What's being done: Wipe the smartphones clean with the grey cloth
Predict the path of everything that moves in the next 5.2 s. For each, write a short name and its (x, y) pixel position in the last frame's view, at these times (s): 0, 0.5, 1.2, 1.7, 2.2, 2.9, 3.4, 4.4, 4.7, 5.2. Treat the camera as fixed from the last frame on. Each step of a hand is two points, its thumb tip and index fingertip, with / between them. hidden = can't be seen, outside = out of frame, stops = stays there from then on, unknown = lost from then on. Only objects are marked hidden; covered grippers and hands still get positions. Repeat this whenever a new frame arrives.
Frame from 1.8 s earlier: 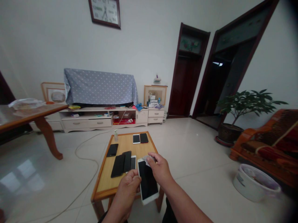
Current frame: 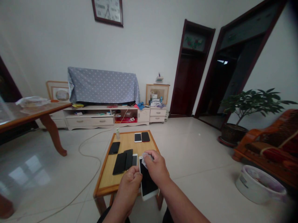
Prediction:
white smartphone: (148, 179) (147, 179) (147, 179) (146, 178) (146, 177) (146, 176) (145, 175) (141, 171) (146, 175) (144, 174)
grey cloth: (146, 159) (143, 161) (142, 162) (147, 159) (149, 160) (149, 159) (153, 157) (152, 180) (154, 158) (151, 170)
left hand: (143, 172)/(145, 171) (143, 172)/(144, 175) (143, 172)/(143, 174) (142, 172)/(144, 170) (143, 171)/(145, 169) (142, 169)/(145, 167) (141, 167)/(143, 167) (137, 164)/(139, 161) (142, 168)/(144, 165) (139, 166)/(142, 163)
right hand: (147, 155)/(144, 153) (143, 156)/(144, 155) (143, 157)/(143, 156) (147, 154)/(145, 154) (149, 153)/(147, 154) (150, 153)/(149, 153) (156, 150)/(152, 154) (150, 169)/(149, 176) (153, 151)/(151, 157) (149, 163)/(151, 171)

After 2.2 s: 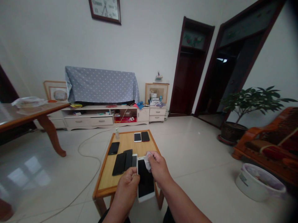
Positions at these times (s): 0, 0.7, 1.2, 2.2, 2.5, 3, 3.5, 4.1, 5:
white smartphone: (145, 179) (145, 178) (144, 176) (140, 172) (145, 177) (142, 175) (135, 166) (132, 166) (137, 170)
grey cloth: (148, 160) (148, 160) (152, 158) (151, 181) (153, 159) (150, 172) (145, 181) (140, 184) (142, 174)
left hand: (141, 173)/(144, 171) (141, 171)/(144, 168) (139, 169)/(142, 168) (136, 165)/(137, 162) (140, 169)/(143, 166) (138, 167)/(141, 164) (131, 162)/(131, 161) (129, 163)/(129, 161) (134, 166)/(134, 163)
right hand: (148, 154)/(146, 155) (149, 154)/(148, 153) (155, 150)/(151, 155) (149, 170)/(149, 177) (152, 151)/(150, 158) (148, 164)/(150, 172) (143, 175)/(142, 173) (141, 178)/(137, 168) (147, 169)/(143, 169)

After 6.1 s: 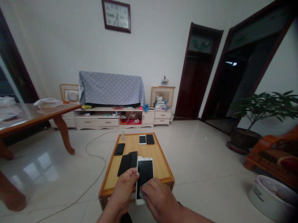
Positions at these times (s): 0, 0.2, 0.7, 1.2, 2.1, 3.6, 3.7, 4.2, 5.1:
white smartphone: (145, 179) (146, 182) (147, 182) (148, 185) (145, 181) (151, 191) (151, 188) (148, 200) outside
grey cloth: (142, 193) (151, 166) (148, 165) (141, 166) (143, 174) (147, 170) (149, 166) (156, 173) (202, 202)
left hand: (142, 173)/(144, 170) (142, 173)/(146, 171) (143, 173)/(146, 171) (145, 174)/(149, 173) (142, 173)/(145, 169) (147, 177)/(151, 174) (147, 178)/(151, 174) (145, 191)/(149, 182) outside/(175, 213)
right hand: (147, 190)/(143, 190) (152, 170)/(149, 170) (149, 168)/(147, 169) (146, 162)/(145, 164) (146, 179)/(143, 181) (149, 172)/(145, 170) (152, 167)/(149, 166) (158, 173)/(155, 175) (204, 203)/(203, 205)

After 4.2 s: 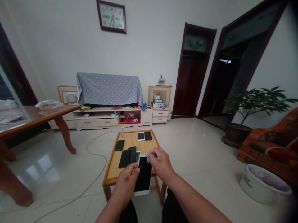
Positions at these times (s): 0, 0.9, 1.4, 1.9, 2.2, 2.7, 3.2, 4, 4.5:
white smartphone: (143, 175) (165, 192) (165, 193) (165, 194) (165, 195) (160, 201) (154, 216) outside (127, 216)
grey cloth: (149, 156) (177, 165) (175, 167) (173, 172) (177, 164) (174, 173) (163, 179) (145, 189) (152, 182)
left hand: (141, 168)/(144, 163) (162, 189)/(159, 173) (163, 188)/(159, 171) unknown
right hand: (151, 156)/(149, 157) (179, 165)/(177, 166) (178, 165)/(177, 165) (176, 168)/(177, 170) (179, 165)/(179, 166) (176, 169)/(173, 172) (170, 175)/(165, 178) (150, 184)/(145, 190) (154, 177)/(152, 183)

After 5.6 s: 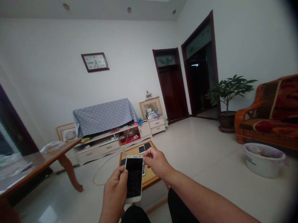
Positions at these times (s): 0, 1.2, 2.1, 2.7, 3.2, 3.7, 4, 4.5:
white smartphone: (134, 178) (131, 177) (131, 175) (130, 175) (131, 176) (140, 179) (139, 180) (137, 182)
grey cloth: (145, 161) (140, 168) (139, 165) (138, 167) (138, 167) (134, 156) (134, 156) (130, 165)
right hand: (144, 158)/(145, 156) (140, 166)/(142, 166) (141, 164)/(142, 165) (140, 167)/(141, 167) (141, 166)/(141, 167) (137, 157)/(135, 157) (137, 156)/(134, 157) (134, 162)/(131, 163)

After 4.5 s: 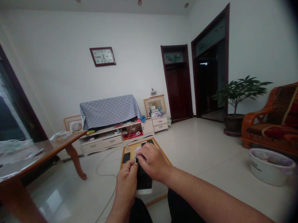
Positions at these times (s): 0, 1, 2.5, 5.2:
white smartphone: (144, 174) (145, 171) (142, 147) (151, 138)
grey cloth: (137, 157) (143, 157) (146, 155) hidden
left hand: (140, 163)/(141, 161) (139, 163)/(142, 162) (145, 146)/(140, 148) (148, 141)/(145, 140)
right hand: (141, 155)/(138, 156) (143, 159)/(142, 159) (145, 149)/(147, 153) unknown

